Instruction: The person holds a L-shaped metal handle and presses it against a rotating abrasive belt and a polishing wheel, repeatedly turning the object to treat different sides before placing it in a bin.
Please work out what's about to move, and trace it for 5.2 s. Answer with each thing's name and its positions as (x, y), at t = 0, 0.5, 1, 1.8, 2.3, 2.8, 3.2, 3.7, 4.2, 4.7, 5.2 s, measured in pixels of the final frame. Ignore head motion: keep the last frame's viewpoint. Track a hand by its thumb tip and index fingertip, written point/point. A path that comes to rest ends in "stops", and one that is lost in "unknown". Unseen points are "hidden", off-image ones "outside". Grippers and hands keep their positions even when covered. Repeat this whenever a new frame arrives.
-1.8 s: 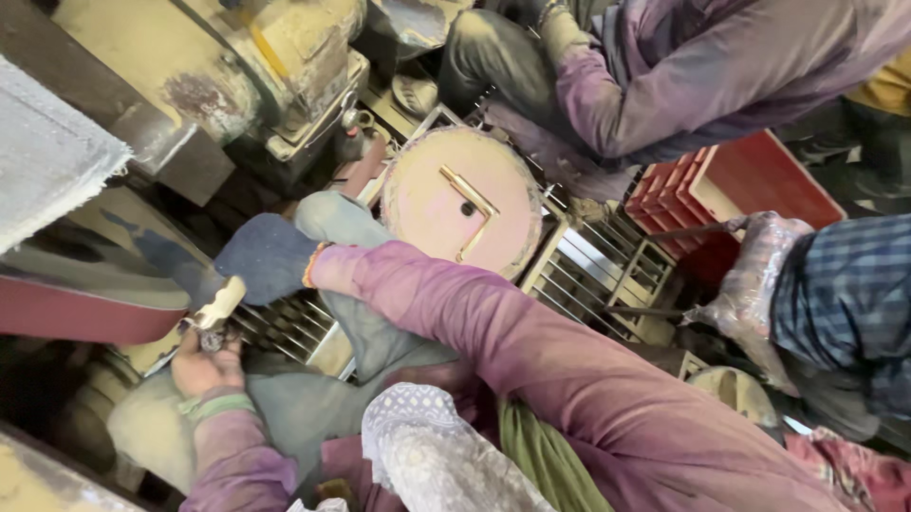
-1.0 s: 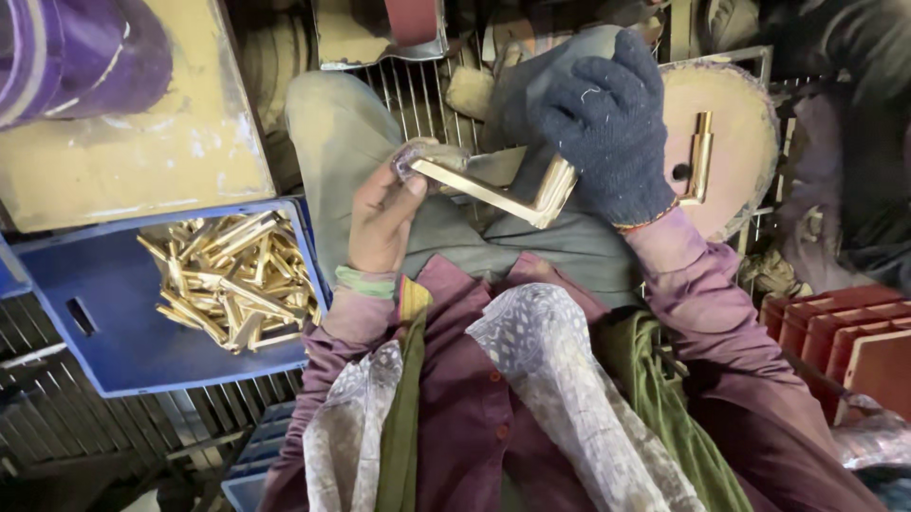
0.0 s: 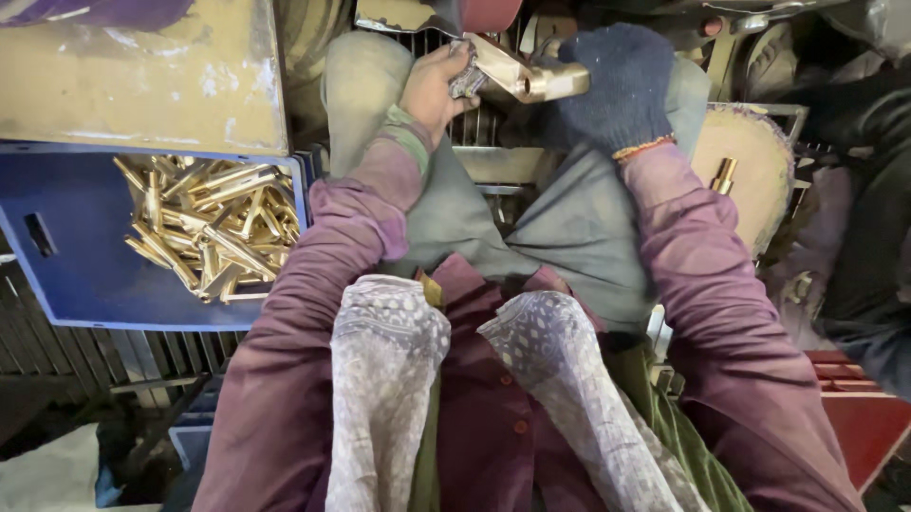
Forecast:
L-shaped brass handle: (518, 77) (498, 60) (484, 81) (367, 265) (210, 284) (180, 271) (190, 277) hidden hidden hidden hidden
L-shaped brass handle: (723, 178) (723, 178) (723, 178) (723, 178) (723, 178) (723, 178) (723, 178) (723, 178) (723, 178) (748, 219) (737, 223)
small patterned cloth rag: (465, 74) (458, 80) (449, 97) (318, 186) (171, 279) (146, 297) (214, 260) (354, 184) (511, 159) (510, 154) (507, 152)
left hand: (463, 51)/(478, 50) (450, 52)/(459, 54) (441, 70)/(454, 75) (310, 199)/(324, 164) (182, 274)/(157, 272) (153, 277)/(145, 288) (274, 267)/(269, 272) (346, 168)/(360, 161) (518, 153)/(519, 146) stops
right hand: (556, 79)/(570, 74) (542, 67)/(553, 47) (507, 103)/(523, 93) (441, 264)/(427, 235) (475, 219)/(478, 197) (481, 213)/(485, 193) (463, 218)/(467, 196) (471, 203)/(478, 184) (711, 190)/(748, 178) (699, 260)/(721, 241) (699, 237)/(700, 239)

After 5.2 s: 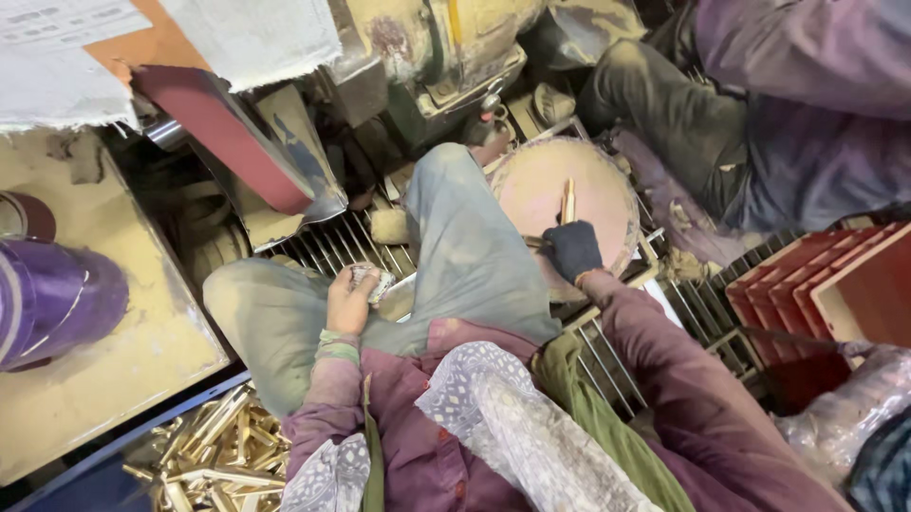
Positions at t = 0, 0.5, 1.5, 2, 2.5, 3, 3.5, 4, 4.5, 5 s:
L-shaped brass handle: (565, 218) (572, 229) (445, 225) (371, 281) (320, 237) (305, 231) (303, 227) (308, 219) (317, 219) (324, 223)
small patterned cloth rag: (370, 280) (372, 288) (345, 296) (273, 322) (247, 293) (237, 286) (233, 281) (240, 270) (272, 260) (293, 254)
left hand: (375, 273)/(374, 269) (379, 280)/(377, 276) (331, 296)/(347, 288) (256, 332)/(290, 302) (258, 295)/(247, 276) (248, 278)/(235, 269) (238, 272)/(237, 266) (228, 265)/(245, 260) (243, 252)/(265, 250) (268, 246)/(288, 242)
right hand: (546, 243)/(549, 244) (583, 223)/(571, 225) (443, 276)/(449, 249) (383, 291)/(376, 264) (320, 254)/(317, 253) (312, 259)/(307, 244) (307, 254)/(311, 245) (304, 249)/(307, 240) (300, 256)/(312, 243) (287, 274)/(299, 262)

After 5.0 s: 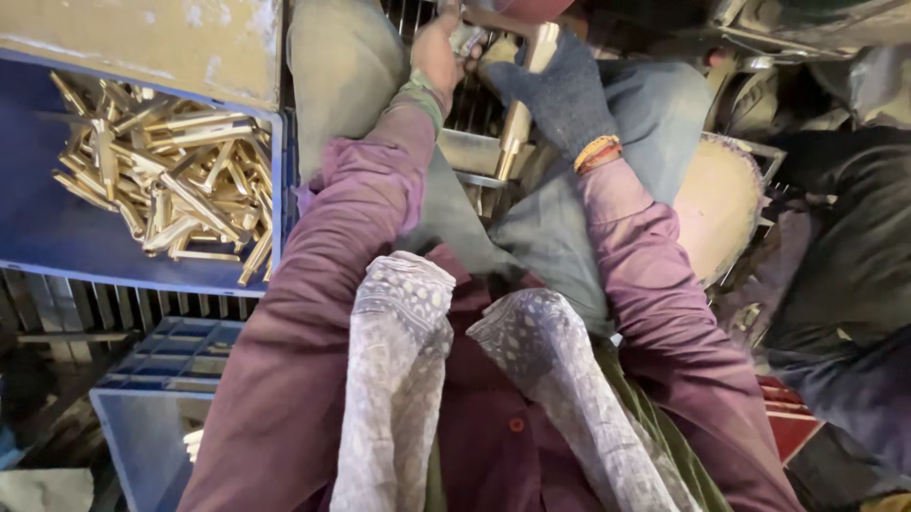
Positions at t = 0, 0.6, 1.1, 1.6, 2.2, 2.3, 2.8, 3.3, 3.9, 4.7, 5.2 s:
L-shaped brass handle: (530, 37) (543, 170) (554, 70) (558, 24) (555, 19) (554, 19) (553, 16) (568, 34) (572, 152) (606, 52) (583, 38)
small patterned cloth rag: (467, 38) (441, 143) (454, 56) (455, 18) (453, 11) (452, 13) (448, 2) (459, 13) (478, 95) (519, 49) (495, 44)
left hand: (454, 3)/(475, 20) (452, 176)/(463, 127) (455, 59)/(470, 43) outside outside outside outside outside (487, 125)/(505, 76) (512, 41)/(526, 41) (492, 29)/(506, 30)
right hand: (493, 71)/(512, 69) (565, 187)/(574, 144) (553, 105)/(562, 75) (545, 64)/(556, 77) (543, 53)/(548, 64) (540, 53)/(548, 64) (540, 51)/(546, 47) (553, 87)/(568, 58) (566, 205)/(590, 160) (596, 73)/(597, 68) (573, 53)/(583, 58)

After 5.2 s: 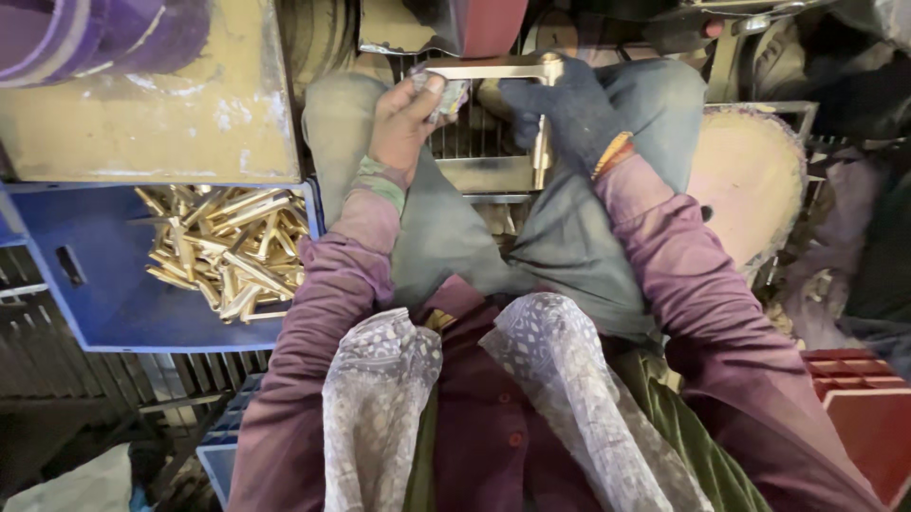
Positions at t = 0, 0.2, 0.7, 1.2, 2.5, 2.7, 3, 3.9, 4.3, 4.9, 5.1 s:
L-shaped brass handle: (520, 71) (511, 72) (533, 69) (563, 70) (536, 64) (525, 64) (545, 64) (560, 58) (574, 60) (544, 67) (529, 63)
small patterned cloth rag: (444, 94) (436, 95) (462, 92) (485, 87) (464, 89) (450, 88) (467, 88) (501, 82) (509, 82) (467, 92) (458, 85)
left hand: (436, 83)/(453, 78) (431, 82)/(446, 76) (453, 78)/(468, 76) (475, 73)/(490, 76) (453, 73)/(468, 72) (442, 74)/(457, 72) (457, 71)/(472, 73) (491, 67)/(501, 62) (499, 63)/(507, 61) (454, 79)/(462, 73) (448, 69)/(463, 68)
right hand: (507, 90)/(520, 90) (502, 93)/(515, 93) (523, 87)/(536, 91) (547, 85)/(559, 86) (524, 80)/(535, 84) (516, 79)/(529, 84) (528, 81)/(539, 84) (567, 73)/(565, 87) (581, 81)/(583, 96) (542, 80)/(538, 98) (523, 78)/(532, 96)

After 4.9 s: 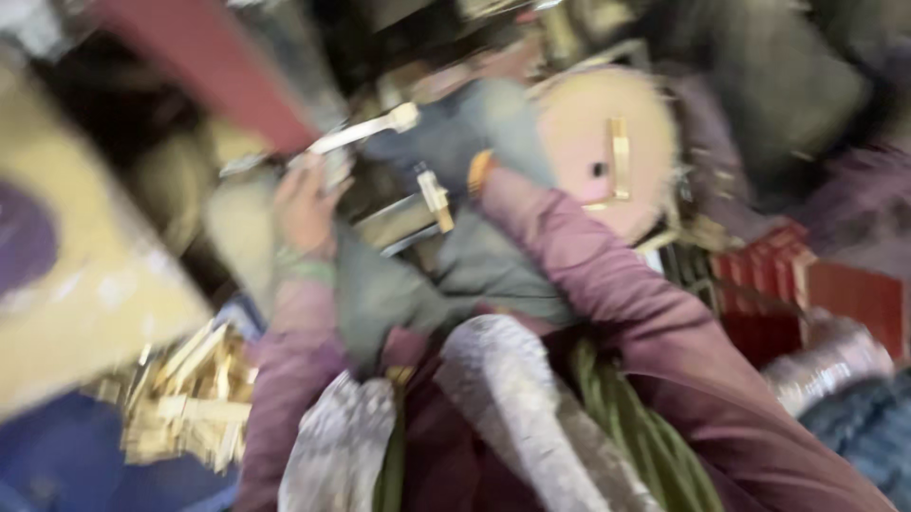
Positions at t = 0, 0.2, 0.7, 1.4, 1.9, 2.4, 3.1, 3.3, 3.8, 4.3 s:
L-shaped brass handle: (379, 127) (361, 130) (363, 125) (367, 121) (366, 112) (410, 218) (411, 241) (400, 214) (380, 125) (366, 125)
small patterned cloth rag: (330, 169) (316, 168) (320, 165) (321, 159) (317, 154) (326, 275) (326, 285) (318, 264) (335, 162) (322, 167)
left hand: (312, 164)/(320, 155) (299, 160)/(315, 152) (303, 157)/(321, 150) (302, 150)/(319, 144) (298, 142)/(316, 136) (362, 279)/(340, 232) (362, 301)/(343, 258) (351, 269)/(340, 232) (318, 158)/(337, 146) (304, 160)/(317, 150)
right hand: (370, 144)/(378, 158) (352, 149)/(371, 158) (348, 151)/(367, 151) (360, 149)/(367, 145) (355, 138)/(367, 137) (430, 190)/(417, 168) (435, 234)/(422, 207) (418, 220)/(409, 191) (373, 150)/(384, 147) (362, 146)/(374, 147)

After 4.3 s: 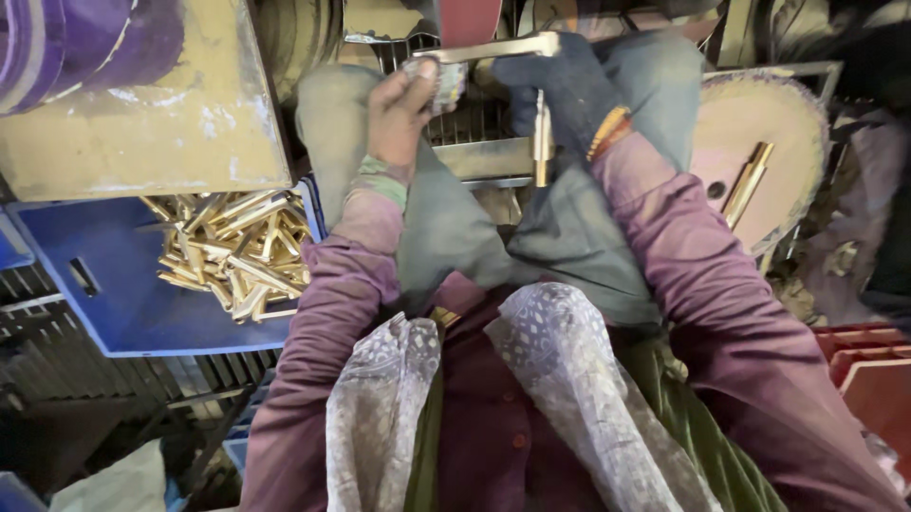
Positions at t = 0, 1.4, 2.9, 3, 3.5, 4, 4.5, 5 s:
L-shaped brass handle: (510, 48) (519, 35) (529, 36) (540, 36) (528, 103) (491, 119) (495, 108) (464, 111)
small patterned cloth rag: (441, 84) (447, 71) (472, 68) (482, 66) (481, 89) (450, 94) (444, 82) (414, 95)
left hand: (427, 70)/(441, 64) (433, 56)/(447, 50) (458, 67)/(464, 47) (470, 48)/(484, 42) (476, 59)/(491, 51) (449, 81)/(455, 68) (444, 50)/(457, 52) (438, 50)/(436, 30)
right hand: (504, 69)/(517, 74) (503, 59)/(516, 68) (548, 59)/(549, 68) (557, 56)/(556, 67) (530, 174)/(526, 143) (508, 185)/(514, 146) (520, 172)/(532, 128) (513, 174)/(519, 156)

